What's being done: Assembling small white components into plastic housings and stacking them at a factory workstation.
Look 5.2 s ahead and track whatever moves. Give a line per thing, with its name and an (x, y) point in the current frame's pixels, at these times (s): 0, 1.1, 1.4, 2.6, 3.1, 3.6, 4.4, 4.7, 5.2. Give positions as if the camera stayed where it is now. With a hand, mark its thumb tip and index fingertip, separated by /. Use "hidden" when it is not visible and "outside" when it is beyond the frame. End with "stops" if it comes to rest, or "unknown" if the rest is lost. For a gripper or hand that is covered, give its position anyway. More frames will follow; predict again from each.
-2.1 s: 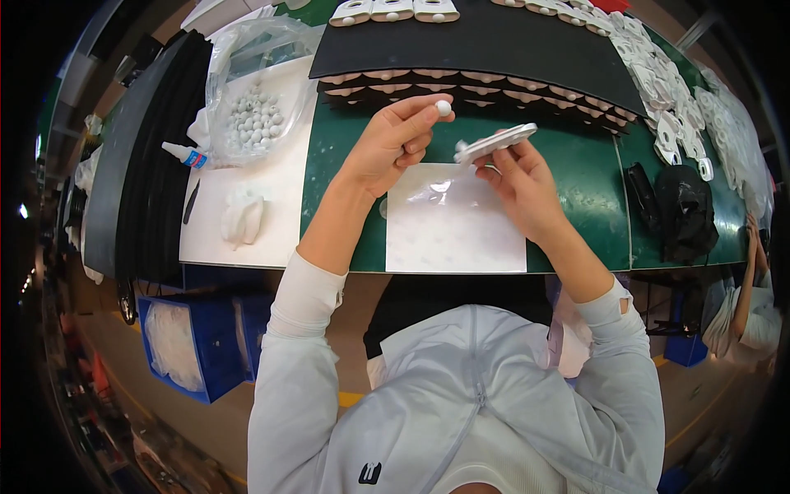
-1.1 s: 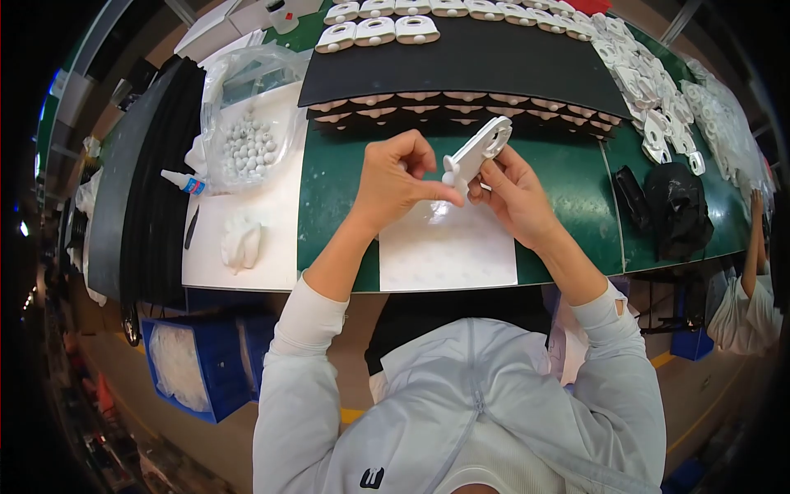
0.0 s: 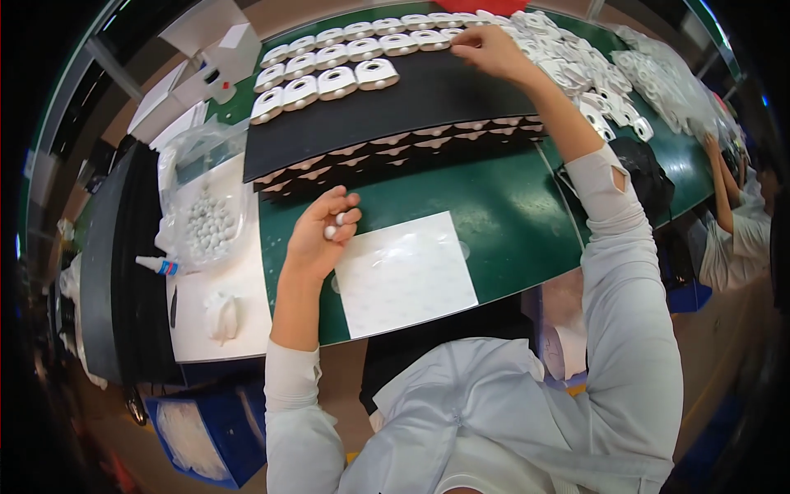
white plastic housing: hidden (496, 156) (386, 236) (432, 195) (432, 220) (435, 175) (398, 152) (434, 63) (419, 67)
small white ball: (341, 219) (351, 183) (342, 178) (362, 187) (381, 196) (387, 196) (429, 105) (441, 81) (427, 77)
left hand: (343, 198)/(345, 191) (342, 178)/(358, 172) (343, 177)/(349, 171) (357, 188)/(366, 182) (380, 203)/(385, 185) (388, 205)/(389, 187) (394, 209)/(384, 187) (348, 182)/(354, 172) (344, 194)/(346, 178)
right hand: (460, 48)/(460, 45) (517, 160)/(513, 161) (407, 236)/(400, 230) (435, 205)/(422, 193) (453, 219)/(447, 216) (439, 184)/(429, 171) (423, 152)/(412, 131) (440, 55)/(440, 51) (472, 44)/(473, 39)

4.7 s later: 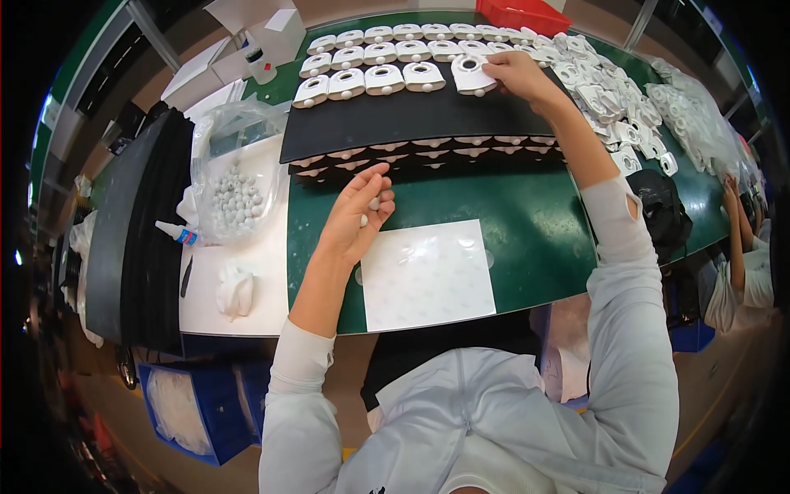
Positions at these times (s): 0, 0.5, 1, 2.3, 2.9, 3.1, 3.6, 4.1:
white plastic housing: hidden hidden hidden (514, 214) (464, 230) (410, 239) (396, 251) (393, 261)
small white ball: (374, 204) (379, 194) (374, 191) (378, 177) stops
left hand: (379, 179)/(385, 169) (373, 190)/(376, 175) (353, 173)/(381, 185) (368, 171)/(382, 173) (378, 176)/(385, 164) stops
right hand: (479, 66)/(478, 63) (508, 59)/(510, 54) (600, 101)/(618, 113) (546, 213)/(538, 204) (498, 214)/(494, 204) (440, 233)/(433, 226) (424, 243)/(419, 236) (421, 249)/(415, 242)

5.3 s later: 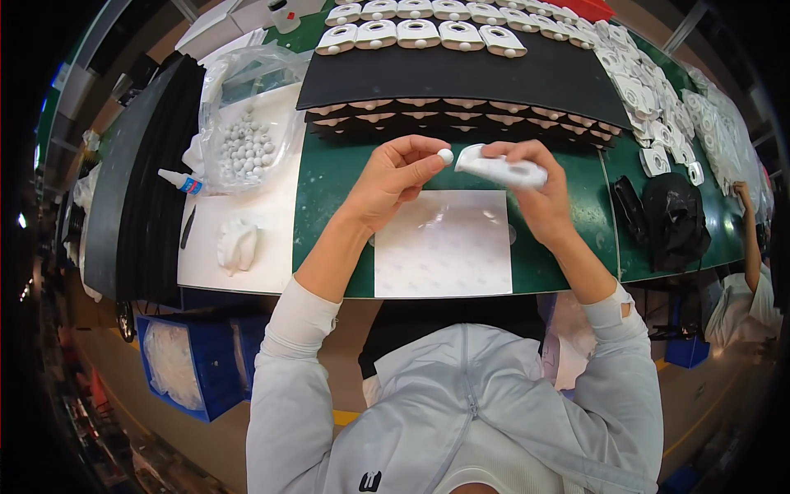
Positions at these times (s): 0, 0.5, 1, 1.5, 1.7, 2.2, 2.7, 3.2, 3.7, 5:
white plastic housing: (500, 167) (499, 154) (489, 128) (539, 48) stops
white plastic housing: hidden hidden hidden hidden hidden (627, 88) (653, 118) (460, 188) (432, 203) (498, 186)
small white ball: (444, 156) (453, 163) (512, 97) (548, 60) stops
small white ball: hidden hidden (411, 174) (403, 153) (398, 152) (404, 143) (415, 137) (417, 126) (416, 124) (440, 149)
left hand: (441, 160)/(444, 150) (451, 172)/(452, 158) (454, 193)/(452, 152) (398, 137)/(409, 129) (400, 154)/(409, 132) (396, 131)/(412, 140) (407, 139)/(415, 121) (408, 130)/(417, 119) (406, 127)/(418, 119) (434, 150)/(444, 140)
right hand: (501, 176)/(504, 163) (500, 162)/(487, 150) (509, 131)/(501, 105) (546, 44)/(543, 46) (562, 47)/(562, 46) (620, 92)/(638, 84) (654, 118)/(649, 106) (473, 201)/(465, 187) (446, 208)/(444, 199) (504, 186)/(509, 177)

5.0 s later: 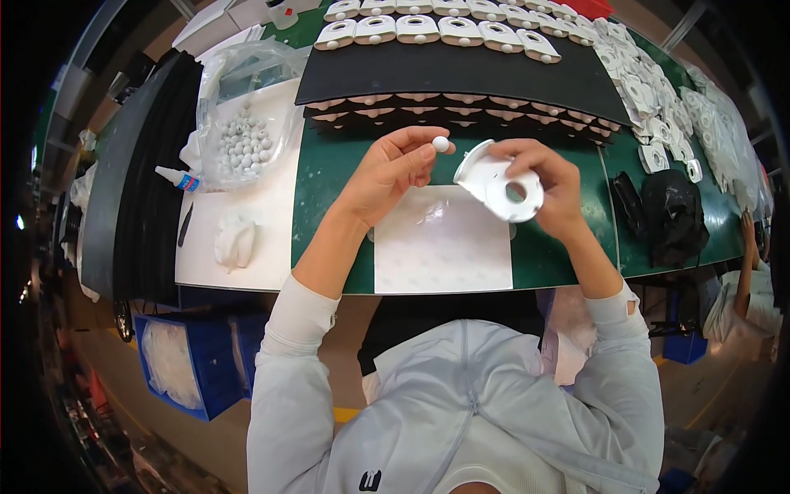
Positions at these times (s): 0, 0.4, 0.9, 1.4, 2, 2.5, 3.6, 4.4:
white plastic housing: (499, 182) (491, 184) (501, 153) (499, 156) (447, 164) (517, 106) (566, 53) (566, 53)
small white ball: (441, 144) (445, 151) (455, 160) (460, 169) (423, 199) hidden hidden hidden
left hand: (435, 145)/(444, 135) (440, 154)/(445, 145) (453, 166)/(454, 159) (455, 178)/(451, 168) (456, 208)/(439, 186) (429, 166)/(403, 108) (237, 104)/(233, 94) (254, 114)/(248, 110)
right hand: (505, 182)/(510, 172) (507, 182)/(508, 177) (501, 158)/(497, 148) (499, 163)/(495, 153) (482, 182)/(471, 166) (556, 125)/(557, 98) (621, 97)/(637, 101) (651, 157)/(650, 152)

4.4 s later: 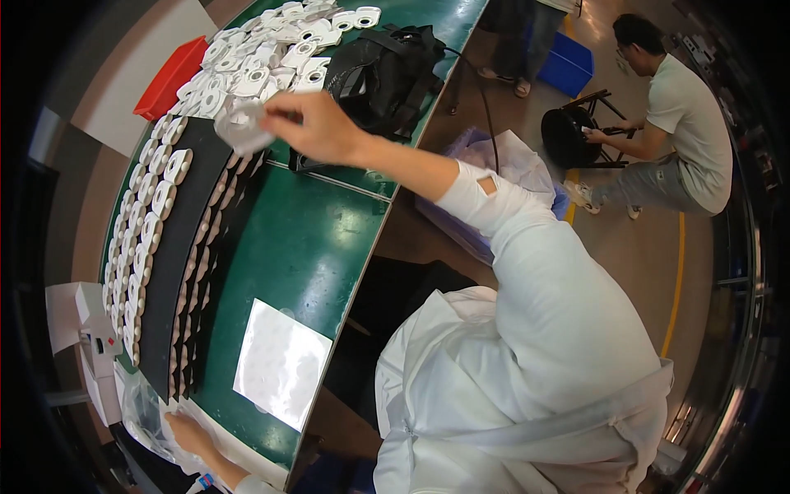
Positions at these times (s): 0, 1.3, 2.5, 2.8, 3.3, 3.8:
white plastic housing: (244, 127) (269, 202) stops
left hand: (175, 415)/(172, 415) (170, 380)/(188, 391) (181, 366)/(194, 363) (177, 365)/(197, 377) (179, 365)/(198, 379) (177, 367)/(203, 388)
right hand: (266, 124)/(266, 119) (288, 196)/(285, 189) stops

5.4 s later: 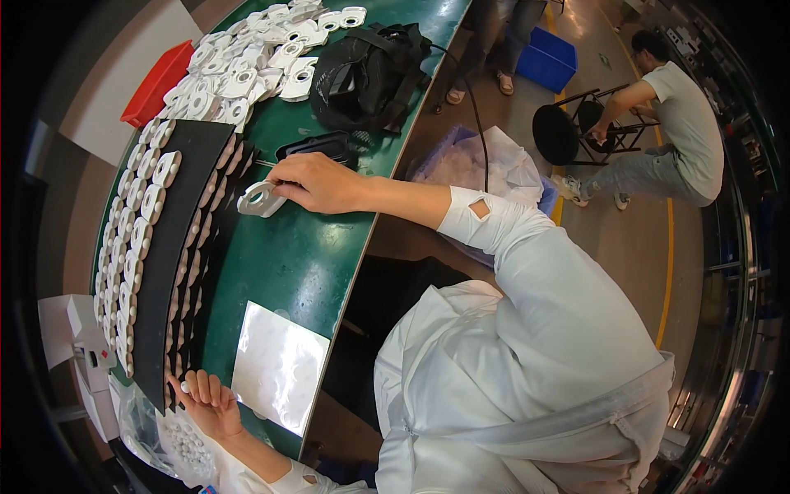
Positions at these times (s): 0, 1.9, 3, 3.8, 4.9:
white plastic housing: (260, 199) hidden (262, 196) (243, 249) (248, 362)
handful of small white balls: (186, 387) (182, 380) (206, 380) stops
left hand: (172, 377)/(197, 398) (171, 380)/(188, 386) (188, 372)/(190, 358) (187, 374)/(187, 356) (183, 366)/(182, 350)

